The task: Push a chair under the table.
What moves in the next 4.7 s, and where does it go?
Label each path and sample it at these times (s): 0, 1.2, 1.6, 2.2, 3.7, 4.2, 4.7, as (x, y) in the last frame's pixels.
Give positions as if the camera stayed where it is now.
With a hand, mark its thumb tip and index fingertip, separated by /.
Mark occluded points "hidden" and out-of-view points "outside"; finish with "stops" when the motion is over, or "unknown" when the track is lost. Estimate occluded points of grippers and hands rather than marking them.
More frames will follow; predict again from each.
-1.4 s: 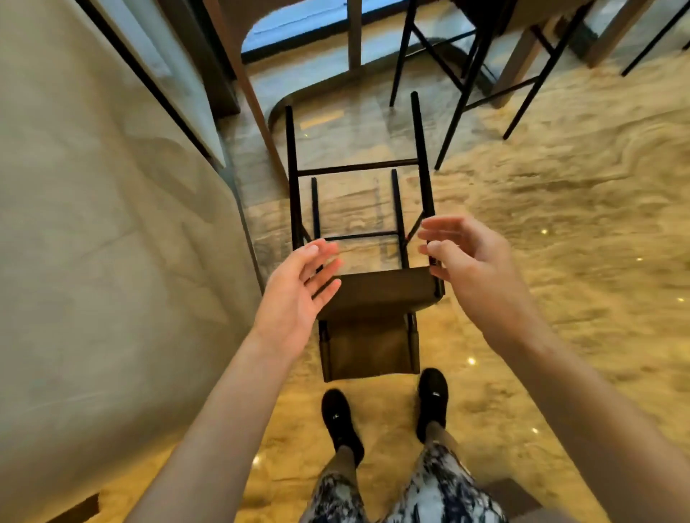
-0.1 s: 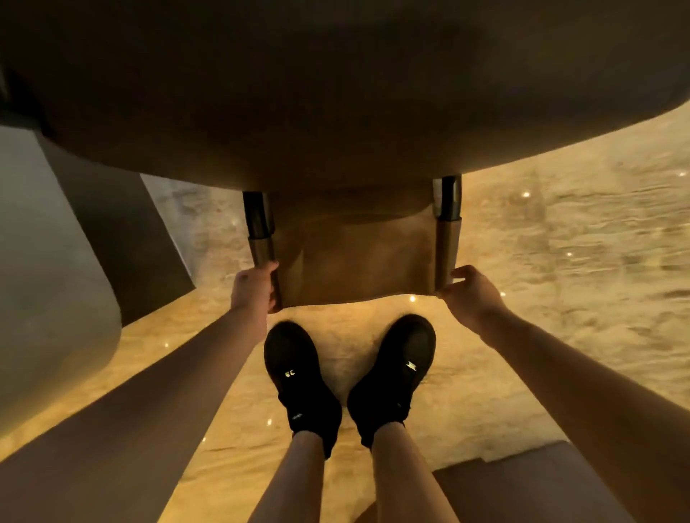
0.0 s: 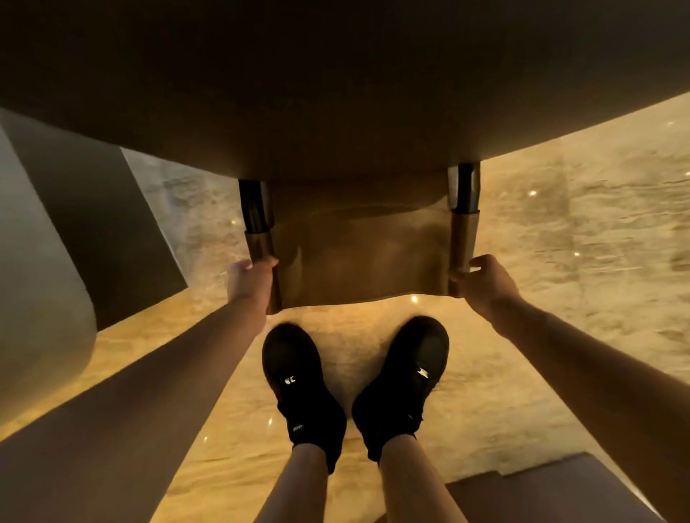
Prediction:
brown leather bar chair with black legs: (356, 167) (377, 134) hidden hidden hidden hidden hidden
left hand: (271, 255)/(255, 258) (255, 267)/(253, 276) (157, 334)/(132, 312) unknown
right hand: (447, 266)/(466, 266) (519, 258)/(524, 268) outside unknown

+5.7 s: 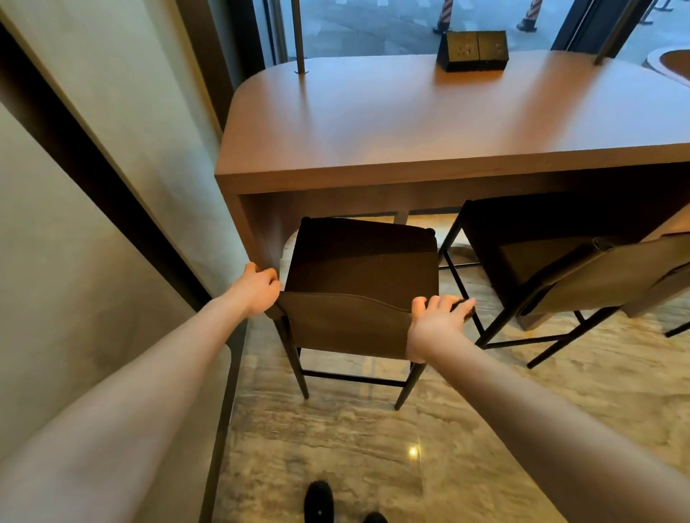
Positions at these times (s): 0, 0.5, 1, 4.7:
brown leather bar chair with black legs: (356, 299) (357, 300) (360, 300) (376, 295)
left hand: (275, 278)/(275, 280) (267, 276)/(272, 291) (280, 295)/(281, 303) (323, 295)/(320, 298)
right hand: (419, 347)/(424, 297) (434, 302)/(447, 320) (432, 310)/(431, 330) (459, 289)/(467, 298)

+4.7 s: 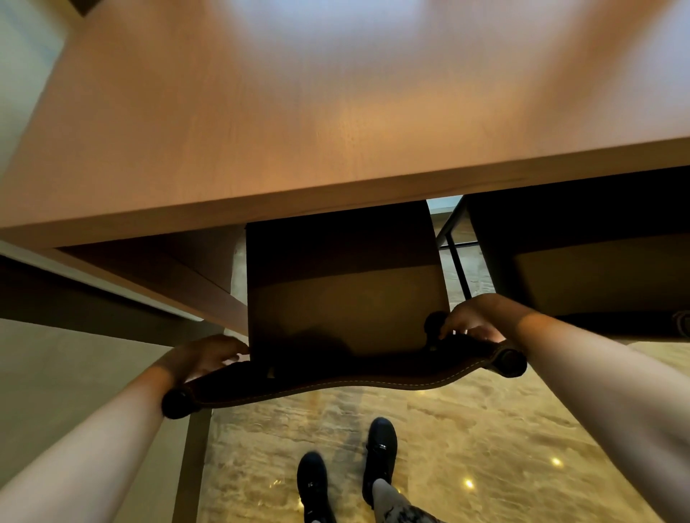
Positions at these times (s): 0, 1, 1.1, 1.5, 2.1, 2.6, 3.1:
left hand: (244, 357)/(248, 352) (290, 385)/(314, 360) (291, 385)/(317, 363) (292, 387)/(311, 360) (563, 371)/(541, 327) (670, 345)/(647, 314) (667, 344)/(651, 324)
right hand: (441, 342)/(453, 350) (395, 386)/(377, 363) (398, 387)/(379, 365) (422, 389)/(397, 369) (682, 355)/(657, 325) (656, 335)/(641, 320) (660, 335)/(644, 318)

